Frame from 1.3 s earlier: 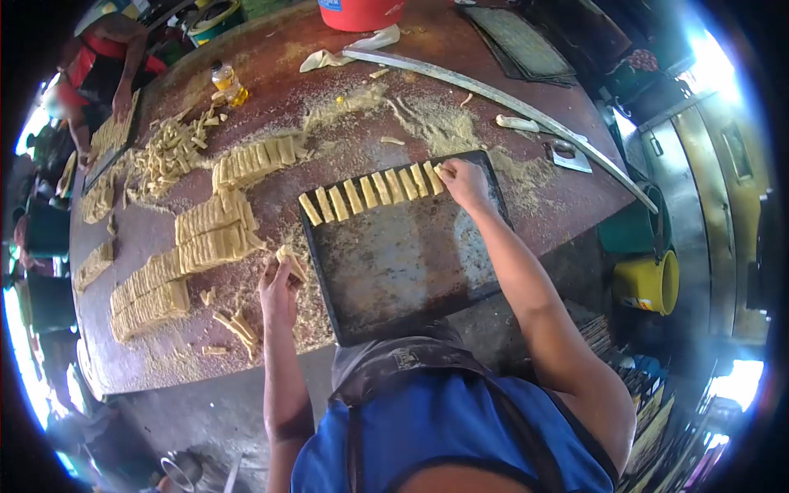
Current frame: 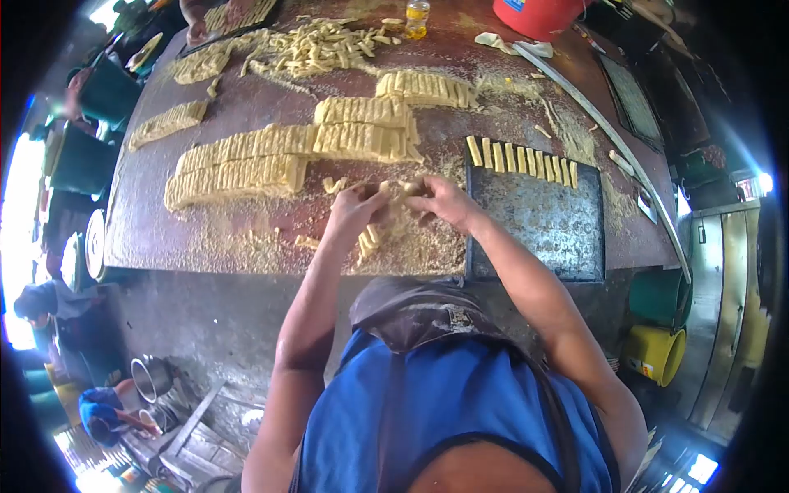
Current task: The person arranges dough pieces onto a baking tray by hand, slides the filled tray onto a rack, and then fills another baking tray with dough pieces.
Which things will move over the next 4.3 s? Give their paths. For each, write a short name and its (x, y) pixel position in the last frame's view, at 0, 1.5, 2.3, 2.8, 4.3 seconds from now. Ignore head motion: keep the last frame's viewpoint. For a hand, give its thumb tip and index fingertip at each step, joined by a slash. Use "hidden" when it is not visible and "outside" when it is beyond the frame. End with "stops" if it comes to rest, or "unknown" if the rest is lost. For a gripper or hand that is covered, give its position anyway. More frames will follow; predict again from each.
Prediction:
dough strip: (409, 189) (563, 172) (582, 170) (572, 177) (572, 177)
dough strip: (387, 190) (536, 168) (566, 172) (580, 174) (580, 180)
left hand: (382, 190)/(383, 192) (538, 167)/(534, 170) (583, 166)/(578, 156) (542, 178)/(538, 169) (343, 172)/(346, 173)
right hand: (406, 203)/(405, 201) (566, 175)/(562, 172) (588, 178)/(585, 178) (581, 177)/(577, 174) (352, 184)/(346, 174)

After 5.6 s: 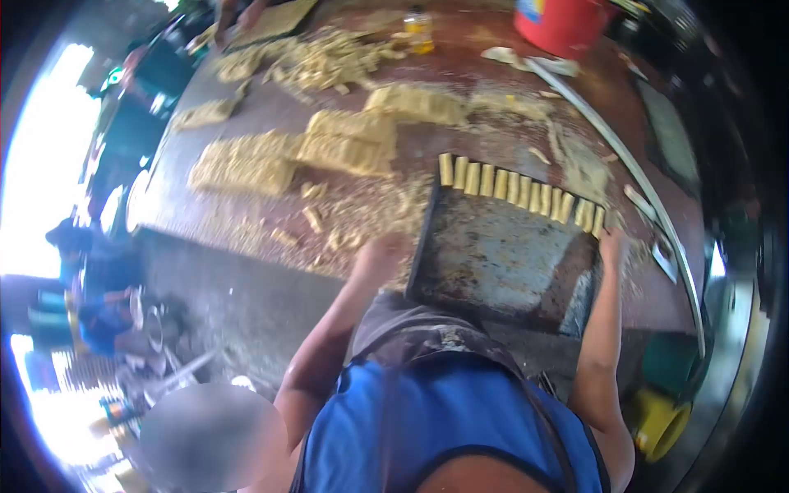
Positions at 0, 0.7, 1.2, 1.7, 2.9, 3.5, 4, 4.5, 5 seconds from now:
long row of sliced dough: (240, 176) (240, 176) (240, 176) (240, 176) (240, 176) (246, 182) (261, 192) (303, 210) (281, 211)
dough strip: (599, 222) (581, 219) stops
dough strip: hidden (305, 212) (414, 194) hidden (417, 201) stops
dough strip: hidden (287, 241) (365, 179) (356, 173) (429, 207) stops
dough strip: hidden hidden hidden hidden hidden hidden hidden (364, 223) (403, 229)
left hand: (408, 248)/(403, 237) (285, 242)/(288, 229) (362, 176)/(367, 171) (340, 156)/(345, 158) (203, 164)/(199, 163) (202, 163)/(203, 168) (214, 174)/(212, 177) (241, 198)/(237, 191) (368, 218)/(374, 209)
right hand: (602, 225)/(607, 227) (303, 222)/(311, 211) (406, 204)/(408, 199) (362, 213)/(368, 198) (316, 185)/(324, 162) (261, 181)/(257, 162) (280, 195)/(276, 174) (359, 232)/(363, 219) (377, 230)/(386, 224)

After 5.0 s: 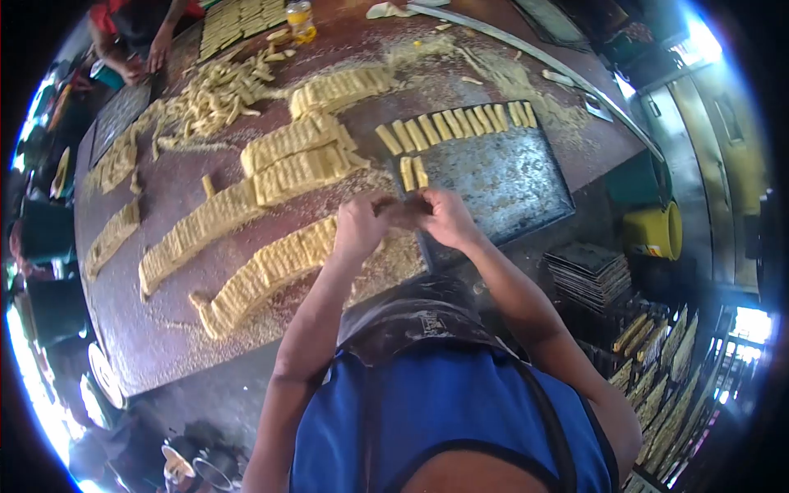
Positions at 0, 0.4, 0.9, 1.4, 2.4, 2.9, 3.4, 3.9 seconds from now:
dough strip: (417, 203) (431, 162) stops
bunch of dough strips: hidden hidden hidden (343, 217) (400, 187) (448, 155) (467, 150) (477, 147)
left hand: (398, 209)/(394, 199) (425, 189)/(421, 167) (364, 210)/(347, 181) (340, 252)/(323, 217) (362, 244)/(328, 221) (448, 178)/(438, 157) (464, 174)/(453, 151) (480, 171)/(473, 153)
right hand: (407, 216)/(408, 207) (441, 170)/(443, 163) (432, 161)/(430, 157) (347, 221)/(355, 216) (402, 182)/(401, 176) (446, 158)/(453, 148) (470, 151)/(470, 138) (479, 142)/(483, 145)

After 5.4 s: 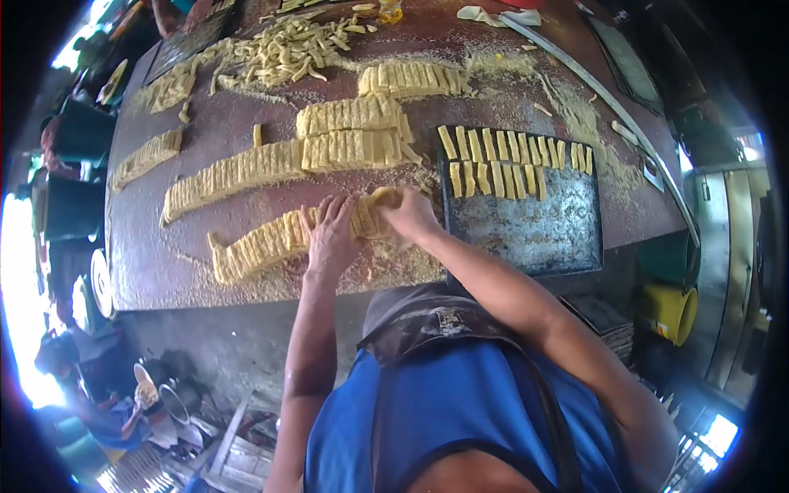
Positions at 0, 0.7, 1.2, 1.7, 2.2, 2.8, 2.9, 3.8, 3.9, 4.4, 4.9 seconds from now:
bunch of dough strips: (382, 200) (368, 201) (543, 170) (559, 180) (574, 183) (581, 186) (580, 187) (571, 186) stops
dough strip: hidden hidden hidden hidden hidden hidden hidden (383, 198) (391, 191) (597, 186) (593, 185)
dough strip: hidden hidden hidden hidden hidden hidden hidden hidden (356, 203) (379, 195) (438, 216)
left hand: (364, 243)/(355, 195) (370, 241)/(352, 199) (463, 214)/(451, 192) (556, 206)/(557, 184) (568, 205)/(569, 179) (582, 206)/(583, 182) (586, 207)/(588, 181) (364, 213)/(355, 193) (366, 213)/(354, 193) (417, 191)/(406, 185) (464, 237)/(459, 213)
right hand: (376, 207)/(391, 204) (365, 210)/(372, 202) (542, 181)/(549, 166) (559, 180)/(566, 178) (571, 186)/(576, 174) (587, 182)/(587, 173) (590, 182)/(588, 174) (382, 207)/(389, 193) (386, 205)/(387, 191) (596, 193)/(598, 183) (590, 191)/(593, 182)

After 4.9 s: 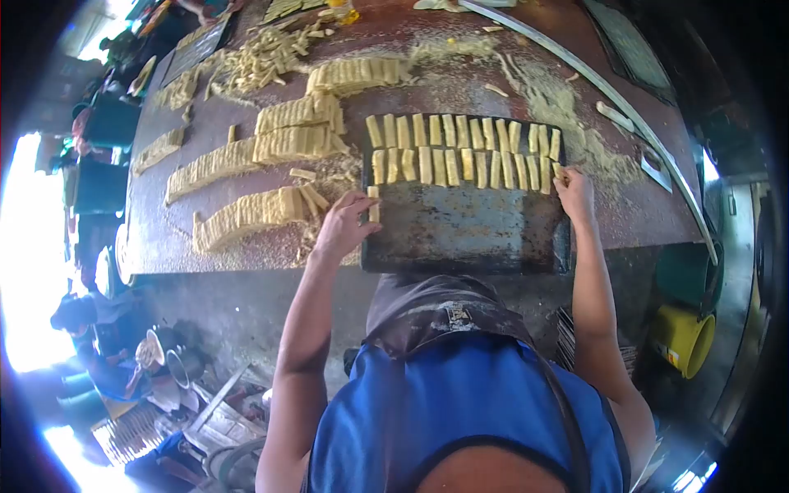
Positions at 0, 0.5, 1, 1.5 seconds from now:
dough strip: (374, 203) (394, 203) stops
dough strip: (316, 197) (301, 191) (396, 185) (428, 192)
dough strip: hidden hidden (286, 188) (398, 205)
left hand: (377, 222)/(373, 198) (282, 218)/(273, 183) (292, 193)/(291, 179) (392, 209)/(387, 191)
right hand: (556, 180)/(561, 170) (307, 206)/(319, 194) (394, 195)/(404, 185) (425, 196)/(434, 190)

